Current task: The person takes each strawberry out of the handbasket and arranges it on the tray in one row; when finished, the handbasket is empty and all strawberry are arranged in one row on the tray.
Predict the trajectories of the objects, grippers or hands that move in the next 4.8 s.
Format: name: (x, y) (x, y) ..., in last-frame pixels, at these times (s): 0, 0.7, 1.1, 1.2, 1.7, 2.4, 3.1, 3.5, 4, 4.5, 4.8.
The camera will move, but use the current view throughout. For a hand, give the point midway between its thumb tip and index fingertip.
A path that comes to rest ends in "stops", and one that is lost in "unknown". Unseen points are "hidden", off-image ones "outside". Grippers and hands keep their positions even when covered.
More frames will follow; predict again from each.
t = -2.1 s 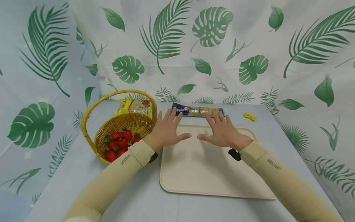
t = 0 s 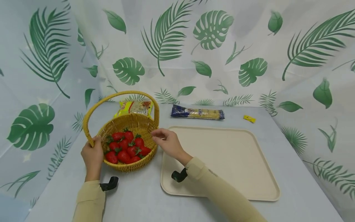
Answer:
red strawberry: (134, 160) (134, 160) (134, 160) (134, 160) (130, 160) (128, 158) (134, 145) (142, 143) (166, 136) (180, 134) (178, 139)
right hand: (158, 136) (135, 141) (133, 151) (132, 153) (135, 161) (133, 158) (139, 144) (152, 141) (171, 135) (186, 131) (183, 135)

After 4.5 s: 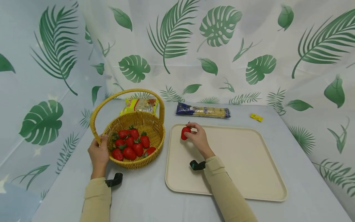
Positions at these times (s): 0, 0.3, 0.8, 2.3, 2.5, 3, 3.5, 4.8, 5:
red strawberry: (185, 133) (183, 137) (180, 140) (175, 143) stops
red strawberry: (150, 151) (150, 151) (150, 151) (150, 151) (150, 151) (150, 151) (150, 151) (140, 155) (141, 149)
right hand: (191, 129) (188, 133) (185, 136) (174, 131) (164, 129) (147, 140) (148, 150) (146, 154) (146, 150)

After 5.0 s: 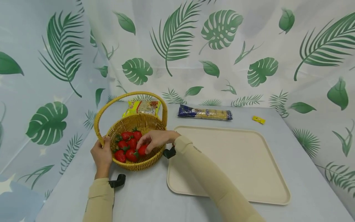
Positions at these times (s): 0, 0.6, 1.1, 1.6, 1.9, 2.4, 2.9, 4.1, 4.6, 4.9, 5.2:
red strawberry: (143, 150) (149, 142) (163, 136) (179, 134) (185, 136) (192, 138) (191, 141) (186, 143) stops
right hand: (148, 151) (152, 143) (165, 136) (181, 133) (189, 132) (196, 135) (194, 139) (191, 141) (192, 138) (196, 132) (185, 130)

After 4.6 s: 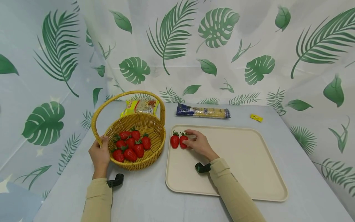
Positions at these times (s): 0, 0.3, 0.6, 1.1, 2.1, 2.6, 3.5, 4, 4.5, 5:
red strawberry: (139, 150) (139, 150) (139, 150) (139, 150) (139, 150) (139, 155) (138, 157) (136, 157) (139, 149) (155, 144)
right hand: (190, 136) (194, 131) (183, 129) (151, 137) (138, 144) (140, 151) (142, 158) (140, 157) (142, 147) (157, 142)

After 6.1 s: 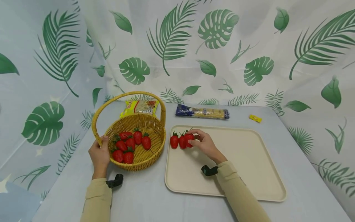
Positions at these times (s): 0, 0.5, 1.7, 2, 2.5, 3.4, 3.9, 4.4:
red strawberry: (189, 140) (198, 138) (194, 143) stops
right hand: (193, 137) (202, 135) (199, 139) (198, 139) (205, 132) (156, 137) (139, 144) (136, 151)

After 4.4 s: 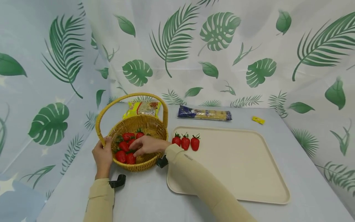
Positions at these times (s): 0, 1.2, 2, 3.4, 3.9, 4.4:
red strawberry: (131, 159) (129, 161) (133, 153) (161, 141) (178, 144) (193, 145)
right hand: (138, 152) (136, 161) (137, 155) (166, 138) (182, 139) (196, 140)

